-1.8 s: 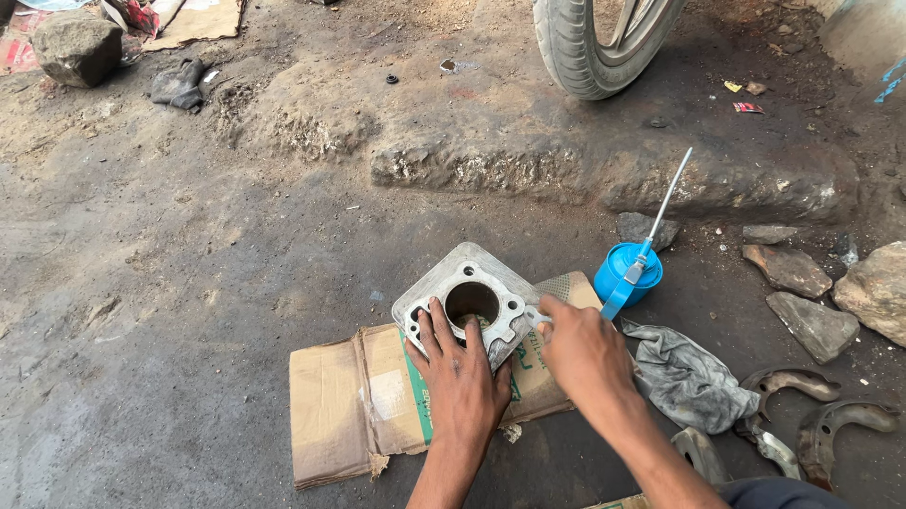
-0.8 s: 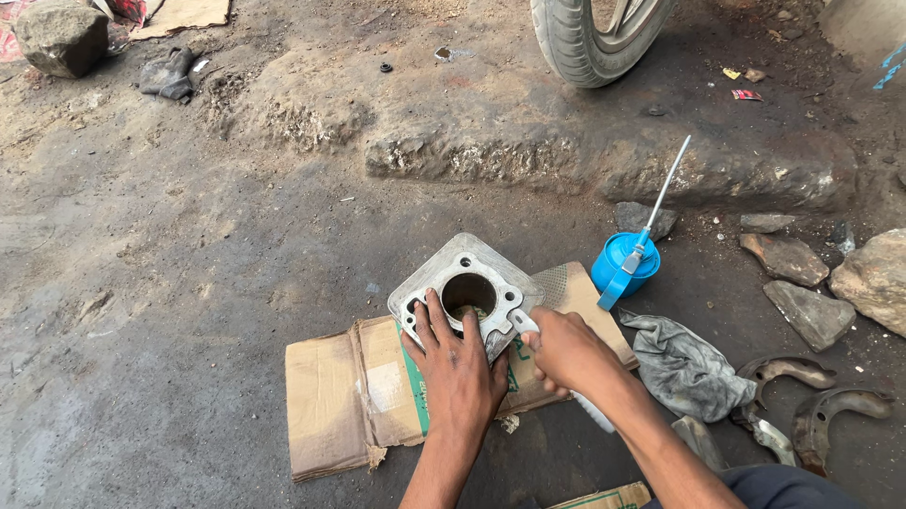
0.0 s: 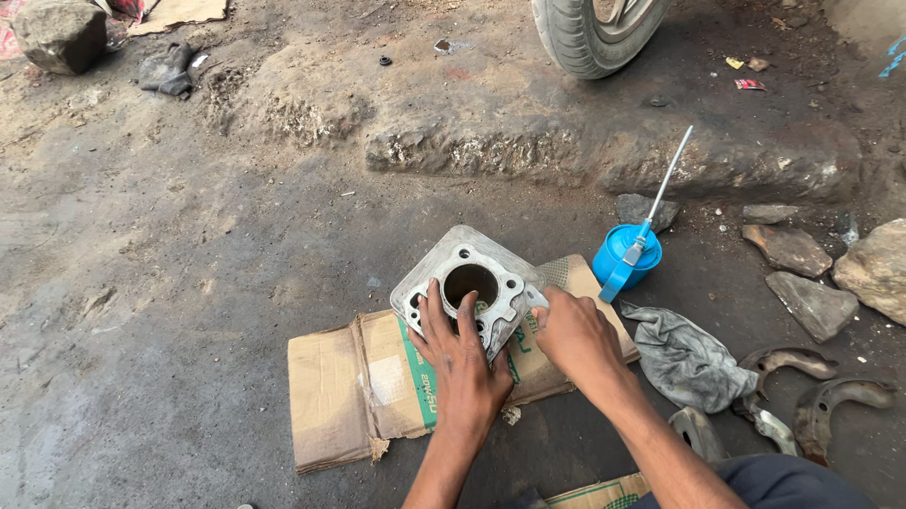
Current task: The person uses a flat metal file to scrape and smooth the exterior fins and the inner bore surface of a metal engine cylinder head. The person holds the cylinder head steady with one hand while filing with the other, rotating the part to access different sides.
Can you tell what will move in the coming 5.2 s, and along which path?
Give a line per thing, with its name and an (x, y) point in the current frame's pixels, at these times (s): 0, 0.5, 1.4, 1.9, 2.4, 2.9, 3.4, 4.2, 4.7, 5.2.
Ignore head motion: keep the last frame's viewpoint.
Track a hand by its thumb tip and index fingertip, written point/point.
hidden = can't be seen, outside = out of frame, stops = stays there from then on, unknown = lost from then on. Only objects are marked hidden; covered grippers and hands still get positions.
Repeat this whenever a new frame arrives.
flat metal file: (544, 308) (563, 372) (535, 311) (555, 307) (537, 319) (570, 355) (529, 326) (575, 334) (575, 318) (577, 323)
left hand: (497, 359)/(469, 295) (494, 375)/(485, 306) (496, 377)/(487, 307) (497, 379)/(482, 299) (471, 372)/(482, 299) (474, 375)/(482, 299) (490, 374)/(475, 299) (511, 367)/(497, 290) (515, 361)/(501, 292) (515, 363)/(491, 286)
right hand: (534, 319)/(539, 311) (525, 328)/(531, 322) (528, 317)/(532, 317) (545, 308)/(554, 296) (530, 320)/(536, 319) (531, 309)/(538, 321) (519, 323)/(530, 324) (521, 317)/(526, 305) (524, 305)/(534, 301) (527, 315)/(526, 304)

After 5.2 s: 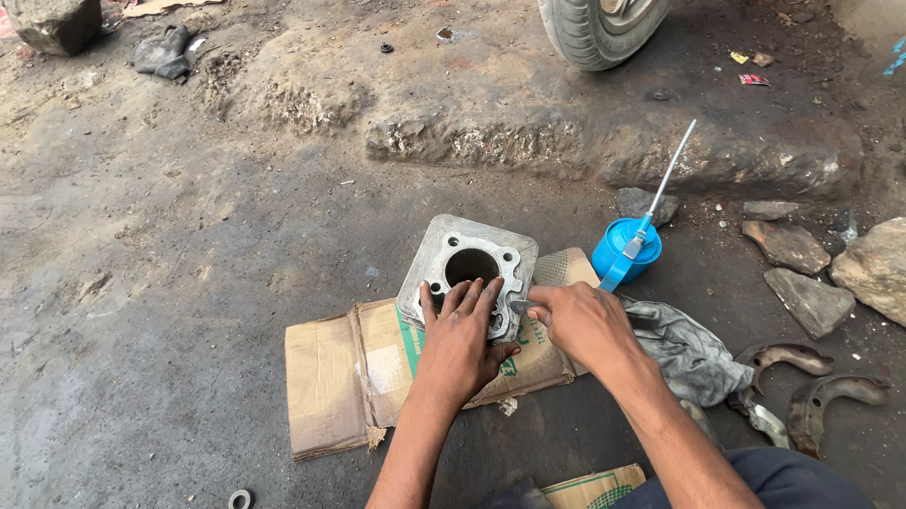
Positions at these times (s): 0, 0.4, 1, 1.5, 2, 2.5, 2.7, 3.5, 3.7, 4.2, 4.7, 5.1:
right hand: (527, 305)/(526, 295) (531, 300)/(530, 290) (535, 309)/(527, 298) (537, 304)/(525, 290) (533, 303)/(532, 299) (530, 310)/(526, 299) (531, 307)/(526, 293) (537, 311)/(531, 302) (544, 307)/(533, 295) (546, 306)/(536, 300) (557, 320)/(544, 304) (542, 324)/(530, 309)

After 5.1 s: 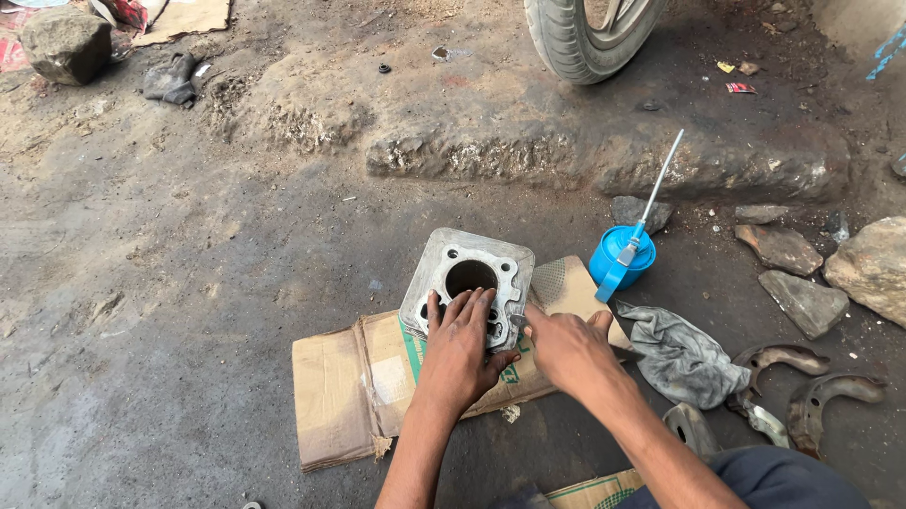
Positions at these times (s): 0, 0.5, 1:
flat metal file: (578, 338) (523, 317) (521, 324)

